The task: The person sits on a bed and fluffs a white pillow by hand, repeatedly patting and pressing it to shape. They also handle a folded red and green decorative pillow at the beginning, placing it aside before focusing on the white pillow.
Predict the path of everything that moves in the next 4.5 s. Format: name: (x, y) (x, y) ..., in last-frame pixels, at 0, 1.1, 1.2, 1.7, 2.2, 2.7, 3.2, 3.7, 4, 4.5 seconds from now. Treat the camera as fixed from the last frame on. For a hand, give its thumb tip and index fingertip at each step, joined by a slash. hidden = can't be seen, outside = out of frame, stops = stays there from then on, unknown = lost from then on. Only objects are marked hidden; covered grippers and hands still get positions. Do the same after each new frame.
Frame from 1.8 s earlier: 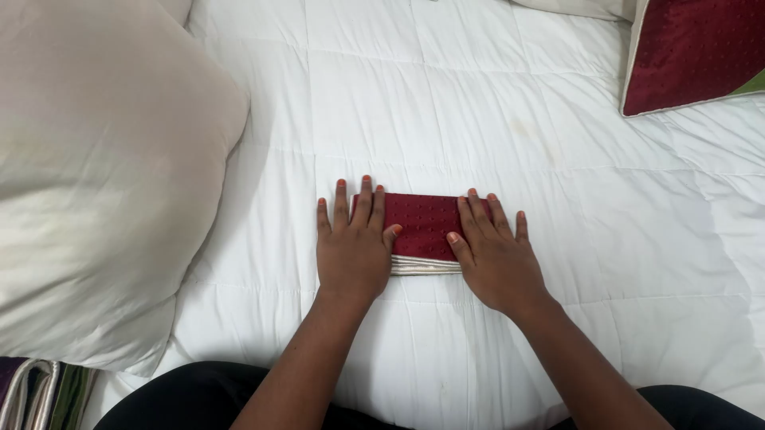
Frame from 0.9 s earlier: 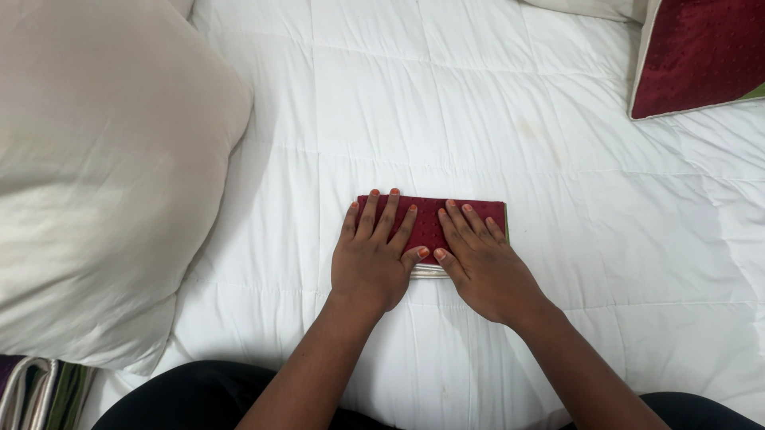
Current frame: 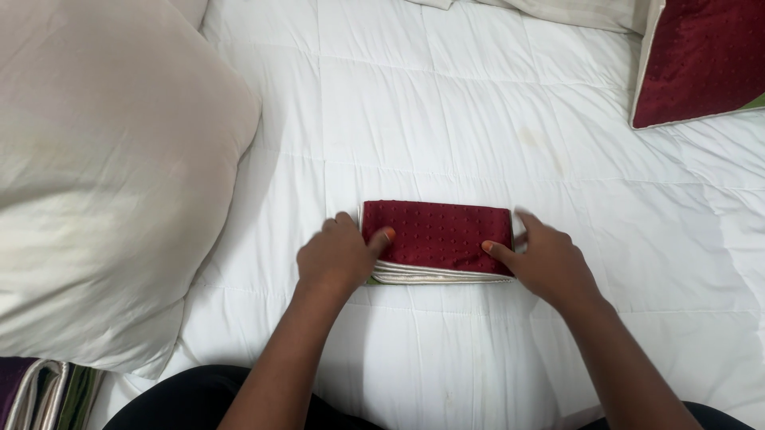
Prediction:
folded red and green cushion cover: (438, 240) (433, 251) (419, 249) outside outside outside outside outside stops
white square pillow with pink tint: (110, 182) (110, 182) (110, 182) (110, 182) (110, 182) (110, 182) (110, 182) (110, 182) (110, 182) (9, 132)
left hand: (391, 234)/(345, 239) (391, 259)/(358, 257) (377, 254)/(345, 255) outside outside outside outside outside outside outside
right hand: (483, 246)/(522, 216) (485, 250)/(500, 251) (479, 244)/(490, 243) (126, 351)/(165, 287) outside outside outside outside (78, 186)/(120, 151) (188, 120)/(210, 166)

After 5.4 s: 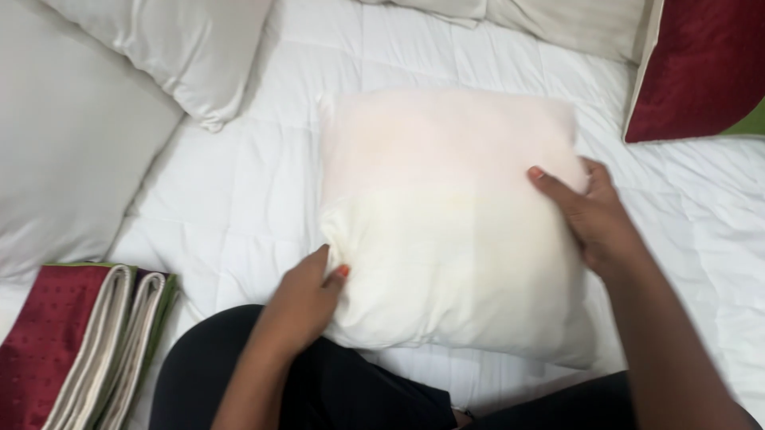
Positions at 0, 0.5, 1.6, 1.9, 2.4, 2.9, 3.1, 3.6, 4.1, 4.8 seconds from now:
white square pillow with pink tint: (454, 221) (431, 226) (459, 236) stops
left hand: (344, 272)/(327, 244) (458, 146)/(460, 111) (374, 148)/(355, 121) (435, 189)/(427, 149) (384, 213)/(372, 168) (442, 285)/(437, 240) (404, 263)/(387, 221) (414, 104)/(405, 76) (441, 134)/(429, 123) (465, 147)/(449, 130)
right hand: (533, 173)/(568, 164) (441, 158)/(441, 123) (521, 142)/(540, 127) (459, 179)/(469, 147) (530, 214)/(553, 190) (490, 285)/(511, 246) (513, 275)/(539, 239) (543, 119)/(541, 110) (472, 140)/(468, 129) (458, 166)/(468, 136)

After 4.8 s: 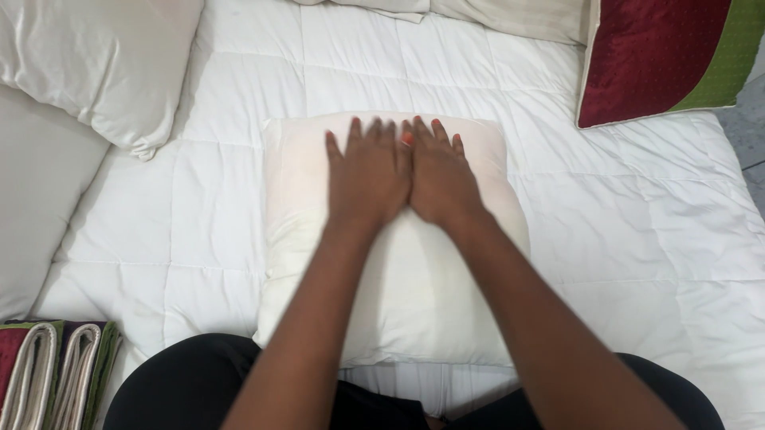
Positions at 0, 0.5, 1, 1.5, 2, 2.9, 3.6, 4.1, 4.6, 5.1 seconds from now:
left hand: (405, 139)/(389, 120) (372, 180)/(356, 141) (385, 191)/(370, 145) (371, 210)/(357, 163) (408, 292)/(404, 241) (305, 199)/(267, 167) (375, 116)/(365, 98) (305, 118)/(281, 98) (408, 142)/(385, 107) (352, 146)/(333, 109)
right hand: (404, 159)/(414, 124) (453, 174)/(465, 143) (437, 180)/(454, 142) (456, 201)/(470, 162) (415, 292)/(421, 240) (495, 209)/(522, 178) (444, 124)/(446, 106) (488, 112)/(499, 100) (429, 142)/(443, 109) (470, 146)/(486, 120)

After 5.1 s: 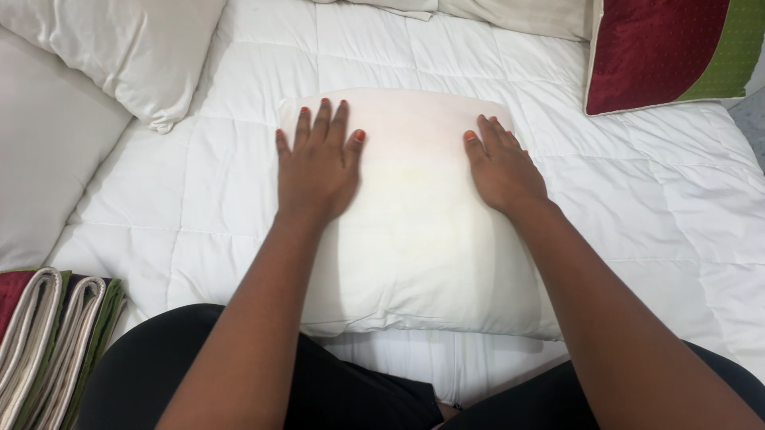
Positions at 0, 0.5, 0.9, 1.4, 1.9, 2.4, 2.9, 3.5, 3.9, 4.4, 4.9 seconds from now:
left hand: (359, 133)/(341, 103) (399, 162)/(383, 123) (370, 170)/(361, 130) (369, 193)/(343, 146) (374, 249)/(359, 205) (339, 228)/(317, 191) (413, 162)/(395, 124) (400, 145)/(372, 105) (317, 110)/(288, 99) (404, 96)/(392, 88) (350, 105)/(333, 95)
right hand: (469, 137)/(484, 117) (410, 169)/(434, 127) (444, 174)/(474, 138) (468, 202)/(496, 166) (430, 256)/(452, 209) (466, 237)/(499, 200) (399, 188)/(407, 137) (441, 146)/(451, 117) (493, 122)/(496, 115) (407, 106)/(406, 102) (467, 119)/(460, 106)

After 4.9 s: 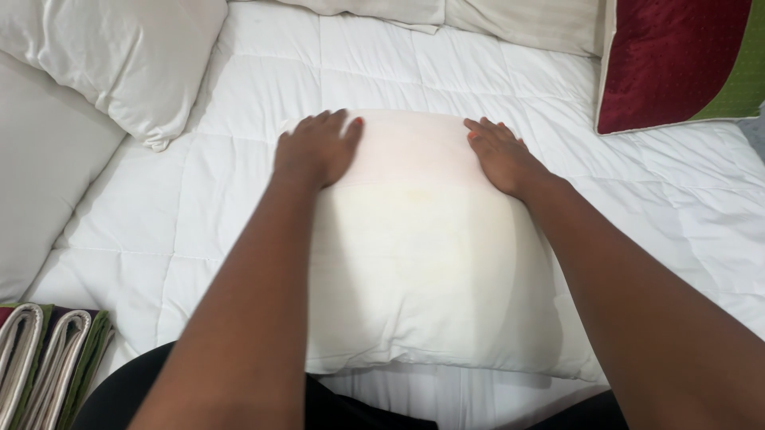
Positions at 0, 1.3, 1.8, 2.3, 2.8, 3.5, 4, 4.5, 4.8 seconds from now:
left hand: (357, 124)/(339, 112) (316, 208)/(293, 170) (414, 291)/(404, 237) (352, 259)/(323, 216) (367, 190)/(334, 138) (358, 177)/(335, 140) (384, 96)/(373, 76) (361, 108)/(356, 116) (314, 123)/(310, 125)
right hand: (477, 139)/(469, 124) (512, 204)/(539, 180) (418, 296)/(432, 247) (486, 271)/(518, 235) (487, 207)/(504, 173) (495, 185)/(501, 160) (458, 106)/(450, 102) (448, 124)/(438, 118) (478, 130)/(476, 126)

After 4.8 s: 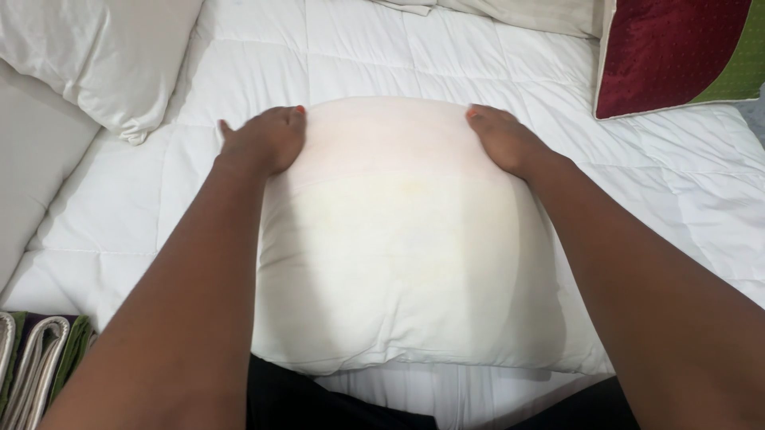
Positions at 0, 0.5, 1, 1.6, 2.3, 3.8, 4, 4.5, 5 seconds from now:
left hand: (299, 109)/(296, 111) (396, 110)/(387, 89) (329, 149)/(317, 115) (423, 178)/(406, 135) (338, 189)/(295, 146) (400, 303)/(383, 252) (375, 283)/(348, 237) (274, 249)/(248, 229) (275, 168)/(277, 201)
right hand: (475, 114)/(473, 110) (403, 121)/(409, 94) (455, 154)/(464, 120) (415, 183)/(426, 133) (486, 186)/(504, 154) (418, 305)/(440, 258) (444, 292)/(476, 249) (492, 263)/(531, 231) (537, 191)/(519, 209)

